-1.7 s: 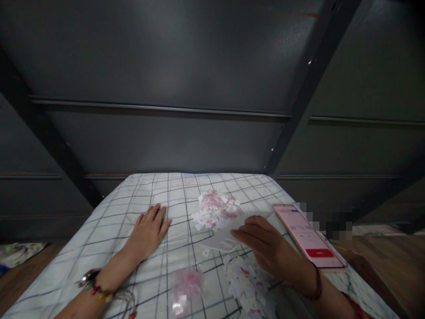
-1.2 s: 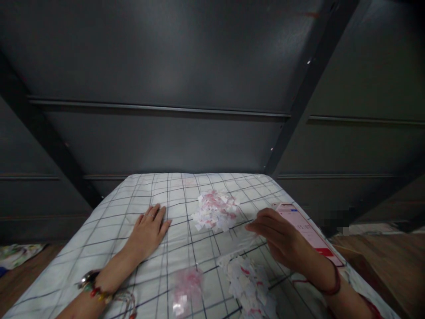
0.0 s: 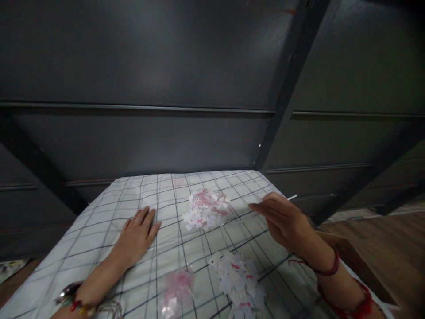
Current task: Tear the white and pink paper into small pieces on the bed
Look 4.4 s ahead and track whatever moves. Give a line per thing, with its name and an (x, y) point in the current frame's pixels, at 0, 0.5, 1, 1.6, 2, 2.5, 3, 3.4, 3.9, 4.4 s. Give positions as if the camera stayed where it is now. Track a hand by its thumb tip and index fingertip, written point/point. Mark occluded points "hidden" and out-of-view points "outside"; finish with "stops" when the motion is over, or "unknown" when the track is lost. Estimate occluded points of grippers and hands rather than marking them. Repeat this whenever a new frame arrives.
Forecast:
clear plastic triangle ruler: (250, 214) (257, 211) (257, 216) (250, 215) (250, 219) (237, 219) (225, 229) (224, 230) (238, 226) (240, 231)
right hand: (269, 214)/(246, 210) (274, 210)/(253, 206) (275, 211)/(254, 209) (266, 214)/(245, 213) (266, 215)/(246, 215) (252, 221)/(234, 217) (244, 230)/(224, 226) (244, 231)/(222, 226) (257, 224)/(235, 221) (258, 224)/(237, 224)

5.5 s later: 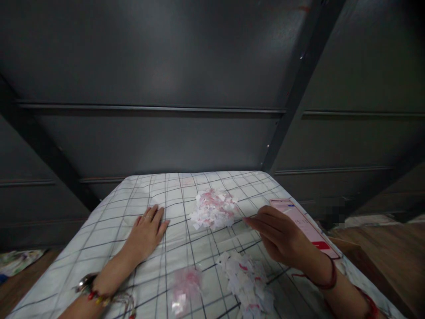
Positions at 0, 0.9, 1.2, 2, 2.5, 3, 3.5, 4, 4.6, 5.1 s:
clear plastic triangle ruler: (244, 227) (240, 227) (227, 243) (223, 242) (229, 245) (236, 221) (242, 216) (251, 209) (261, 215) (264, 214)
right hand: (264, 228)/(242, 223) (261, 231)/(239, 224) (254, 242)/(232, 235) (248, 240)/(227, 235) (254, 240)/(231, 233) (257, 223)/(233, 215) (260, 222)/(239, 213) (270, 215)/(250, 204) (280, 215)/(258, 207) (284, 213)/(262, 207)

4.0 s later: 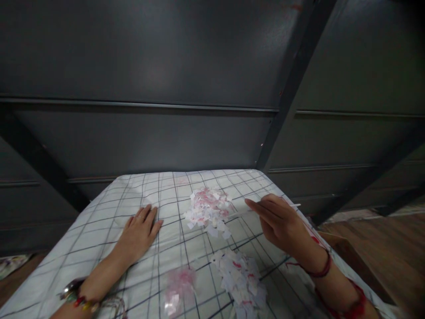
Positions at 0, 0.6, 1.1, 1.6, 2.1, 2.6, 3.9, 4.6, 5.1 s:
clear plastic triangle ruler: (244, 207) (254, 213) (256, 212) (258, 221) (235, 235) (238, 232) (231, 238) (238, 224) (239, 225)
small clump of white paper scraps: (218, 229) (218, 229) (218, 229) (218, 229) (218, 229) (218, 229) (216, 231) (216, 232) (221, 243)
right hand: (262, 213)/(243, 203) (272, 212)/(251, 205) (276, 211)/(255, 205) (280, 216)/(256, 215) (255, 235)/(233, 234) (259, 233)/(235, 228) (253, 239)/(232, 234) (258, 224)/(236, 219) (257, 226)/(237, 221)

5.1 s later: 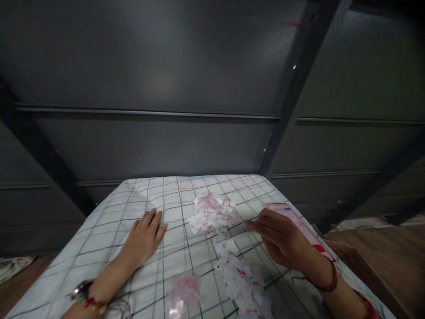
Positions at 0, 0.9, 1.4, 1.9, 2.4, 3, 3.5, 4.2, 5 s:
clear plastic triangle ruler: (244, 230) (242, 229) (237, 227) (234, 233) (235, 242) (241, 234) (243, 224) (233, 226) (234, 230)
left hand: (163, 226)/(160, 213) (163, 225)/(161, 213) (163, 225)/(161, 213) (164, 225)/(161, 212) (173, 227)/(178, 219) (179, 248)/(181, 221) stops
right hand: (261, 231)/(241, 226) (260, 232)/(239, 227) (258, 234)/(235, 225) (257, 238)/(234, 232) (254, 239)/(237, 240) (256, 232)/(245, 233) (267, 226)/(244, 219) (253, 229)/(234, 224) (254, 237)/(234, 231)

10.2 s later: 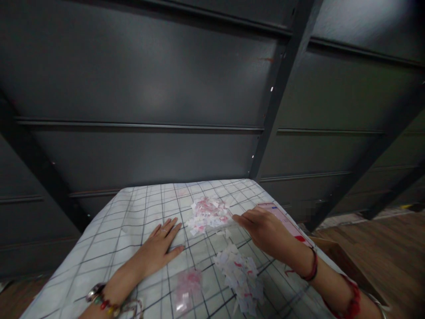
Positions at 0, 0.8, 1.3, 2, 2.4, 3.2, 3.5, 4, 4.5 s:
clear plastic triangle ruler: (233, 223) (222, 239) (219, 228) (217, 234) (220, 239) (218, 225) (210, 227) (216, 230) (218, 228)
right hand: (248, 223)/(234, 222) (241, 241)/(223, 237) (234, 233)/(220, 229) (233, 236)/(218, 235) (239, 243)/(222, 240) (233, 225)/(220, 224) (222, 226)/(213, 228) (233, 230)/(219, 230) (234, 227)/(221, 228)

